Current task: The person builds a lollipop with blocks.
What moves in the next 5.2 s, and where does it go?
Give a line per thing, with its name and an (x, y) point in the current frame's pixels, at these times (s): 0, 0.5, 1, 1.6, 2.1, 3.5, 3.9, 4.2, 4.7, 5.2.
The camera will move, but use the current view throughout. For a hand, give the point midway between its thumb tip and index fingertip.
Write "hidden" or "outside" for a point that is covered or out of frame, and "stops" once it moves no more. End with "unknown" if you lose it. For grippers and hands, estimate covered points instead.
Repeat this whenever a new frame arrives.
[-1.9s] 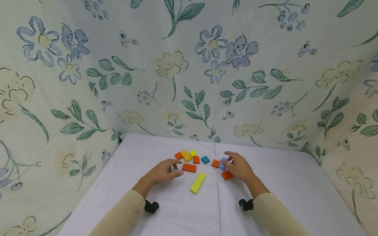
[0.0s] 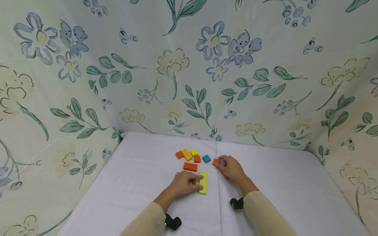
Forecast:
small orange square block: (216, 162) (216, 162) (206, 167) (203, 169) (203, 170) (203, 171) stops
light blue rectangular block: (223, 163) (223, 163) (223, 163) (223, 163) (223, 163) (225, 162) (223, 162) (223, 162) (222, 162) (216, 165)
right hand: (220, 164) (219, 164) (208, 169) (206, 170) (206, 172) (231, 160) (230, 162) (230, 163) (230, 164) (224, 167)

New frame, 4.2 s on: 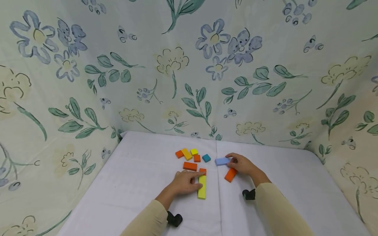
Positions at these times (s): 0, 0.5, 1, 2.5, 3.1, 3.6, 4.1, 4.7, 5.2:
light blue rectangular block: (223, 161) (222, 161) (216, 165) (204, 167) stops
right hand: (230, 162) (230, 163) (224, 166) (211, 170) (211, 170) (211, 171) (211, 167) (202, 157) (202, 159)

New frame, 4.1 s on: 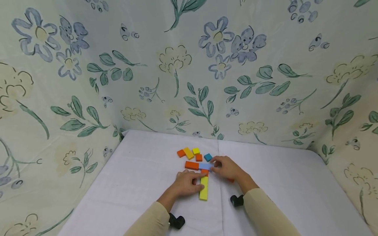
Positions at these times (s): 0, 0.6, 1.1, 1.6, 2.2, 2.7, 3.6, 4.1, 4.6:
right hand: (213, 167) (204, 156) (204, 158) (206, 160) (207, 160) (215, 155) (214, 157) (213, 160) (213, 160)

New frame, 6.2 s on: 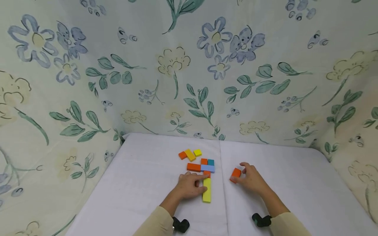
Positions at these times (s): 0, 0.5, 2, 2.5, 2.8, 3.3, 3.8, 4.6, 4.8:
orange rectangular block: (236, 175) (235, 175) (217, 160) stops
left hand: (211, 183) (211, 183) (211, 183) (211, 183) (211, 181) (198, 169) (193, 168) (197, 170) (198, 168)
right hand: (239, 173) (240, 179) (222, 160) stops

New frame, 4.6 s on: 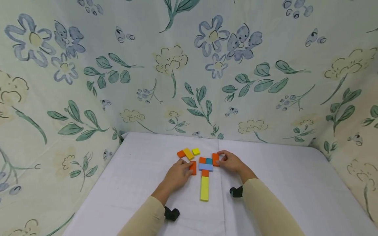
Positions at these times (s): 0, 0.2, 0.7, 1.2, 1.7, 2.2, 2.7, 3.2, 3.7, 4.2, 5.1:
orange rectangular block: (193, 168) (194, 167) (196, 160) stops
small orange square block: (181, 154) (181, 154) (181, 154) (181, 154) (181, 154) (181, 154) (181, 154) (182, 155) (185, 155) (199, 154) (209, 155)
left hand: (196, 168) (196, 167) (198, 160) (199, 158) (199, 158) (198, 158) (181, 156) (182, 156) (185, 156) (199, 156) (210, 156)

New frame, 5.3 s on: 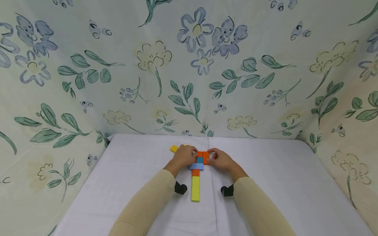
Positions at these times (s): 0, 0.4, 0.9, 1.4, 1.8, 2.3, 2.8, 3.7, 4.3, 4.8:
small yellow square block: (187, 148) (187, 148) (187, 147) (181, 145) (180, 144) (180, 144) (193, 148) (193, 151) stops
left hand: (200, 155) (194, 150) (187, 147) (182, 146) (182, 146) (182, 147) (194, 151) (195, 154) (191, 152) (192, 157)

